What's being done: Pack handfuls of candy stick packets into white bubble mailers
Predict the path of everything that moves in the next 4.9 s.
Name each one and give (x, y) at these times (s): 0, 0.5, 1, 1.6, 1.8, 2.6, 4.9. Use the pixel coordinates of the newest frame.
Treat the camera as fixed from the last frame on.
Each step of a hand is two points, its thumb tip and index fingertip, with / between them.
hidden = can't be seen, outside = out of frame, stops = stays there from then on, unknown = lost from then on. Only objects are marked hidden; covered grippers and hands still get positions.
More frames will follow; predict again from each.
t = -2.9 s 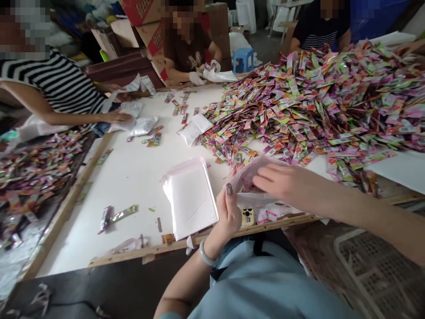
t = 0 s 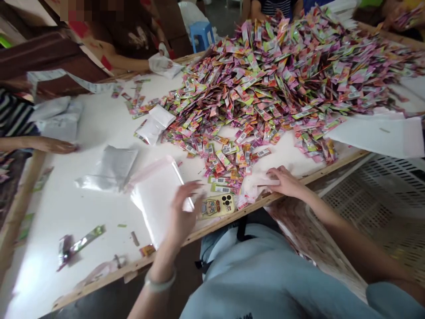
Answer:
handful of candy stick packets: hidden hidden hidden hidden hidden (218, 167) (213, 193)
left hand: (200, 197)/(198, 189) (236, 202)/(245, 191) unknown

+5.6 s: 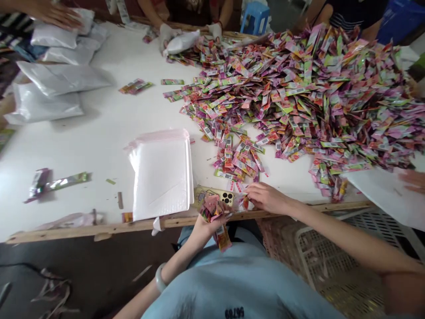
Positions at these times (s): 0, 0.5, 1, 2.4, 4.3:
handful of candy stick packets: (215, 217) (226, 218) (223, 202) (227, 218) (216, 209)
left hand: (231, 216)/(227, 211) (236, 214)/(231, 199) (233, 196)/(229, 192) (238, 222)/(235, 211) (227, 211)/(224, 205)
right hand: (248, 200)/(243, 203) (247, 170)/(250, 163) (241, 206)/(236, 206) (287, 147)/(287, 148) (235, 181)/(231, 168)

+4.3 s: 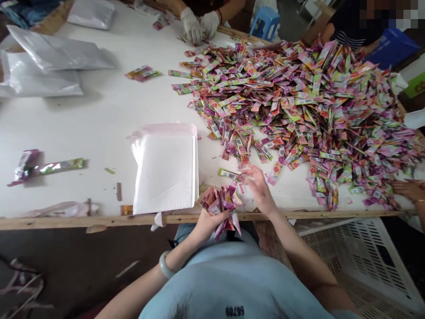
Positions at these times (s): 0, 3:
handful of candy stick packets: (222, 208) (231, 220)
right hand: (242, 182)/(237, 169) (226, 253)/(215, 232)

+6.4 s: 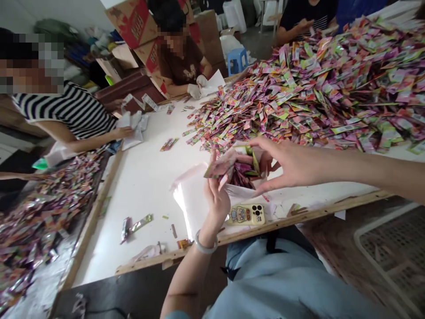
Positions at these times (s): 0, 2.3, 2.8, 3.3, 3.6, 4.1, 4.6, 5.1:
white bubble mailer: (234, 173) (256, 186) (266, 232) (167, 138) (161, 137) stops
handful of candy stick packets: hidden hidden hidden hidden (239, 162) (238, 166) (254, 182) (245, 199)
left hand: (211, 171)/(216, 153) (231, 182)/(232, 189) (227, 208)/(233, 213) (158, 164)/(145, 157) (237, 168)/(232, 166) (241, 179)/(230, 168) (259, 180)/(262, 181) (255, 189)/(256, 196)
right hand: (254, 186)/(244, 153) (270, 193)/(264, 178) (276, 188)/(274, 200) (264, 160)/(262, 153) (260, 178)/(261, 171) (255, 162)/(257, 163) (272, 184)/(274, 180) (247, 171)/(247, 173)

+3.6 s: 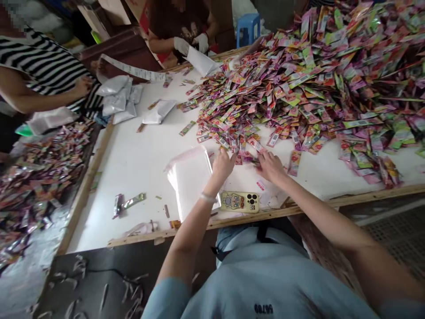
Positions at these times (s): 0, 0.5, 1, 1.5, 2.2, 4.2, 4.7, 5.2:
handful of candy stick packets: (238, 149) (237, 154) (252, 173) (241, 188) (245, 201) (237, 192) (234, 198) (233, 195)
left hand: (235, 155)/(230, 153) (238, 168)/(228, 154) (258, 171)/(260, 171) (252, 180)/(252, 186) (260, 204)/(259, 207) (248, 193)/(239, 189) (248, 202)/(248, 202) (249, 197)/(249, 203)
right hand: (257, 168)/(259, 161) (254, 151)/(256, 152) (271, 176)/(273, 171) (246, 159)/(245, 161) (272, 160)/(274, 153) (252, 182)/(237, 174) (263, 156)/(259, 154) (273, 153)/(274, 149)

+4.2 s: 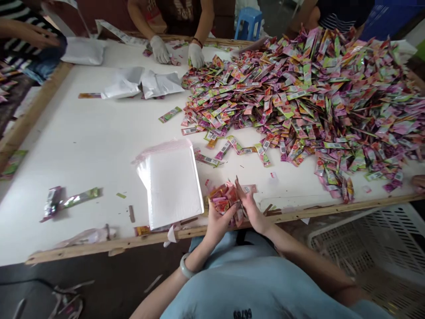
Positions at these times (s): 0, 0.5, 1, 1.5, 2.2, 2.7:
handful of candy stick packets: (227, 202) (224, 209) (225, 208) (223, 208) (213, 202) (225, 199)
left hand: (238, 202)/(226, 195) (237, 213)/(234, 210) (240, 208)/(236, 212) (238, 212)/(233, 210) (227, 201)/(224, 200) (236, 216)/(234, 202)
right hand: (243, 191)/(227, 179) (252, 161)/(248, 159) (261, 160)/(263, 156) (236, 147)/(242, 142) (234, 170)/(235, 162) (231, 230)/(215, 207)

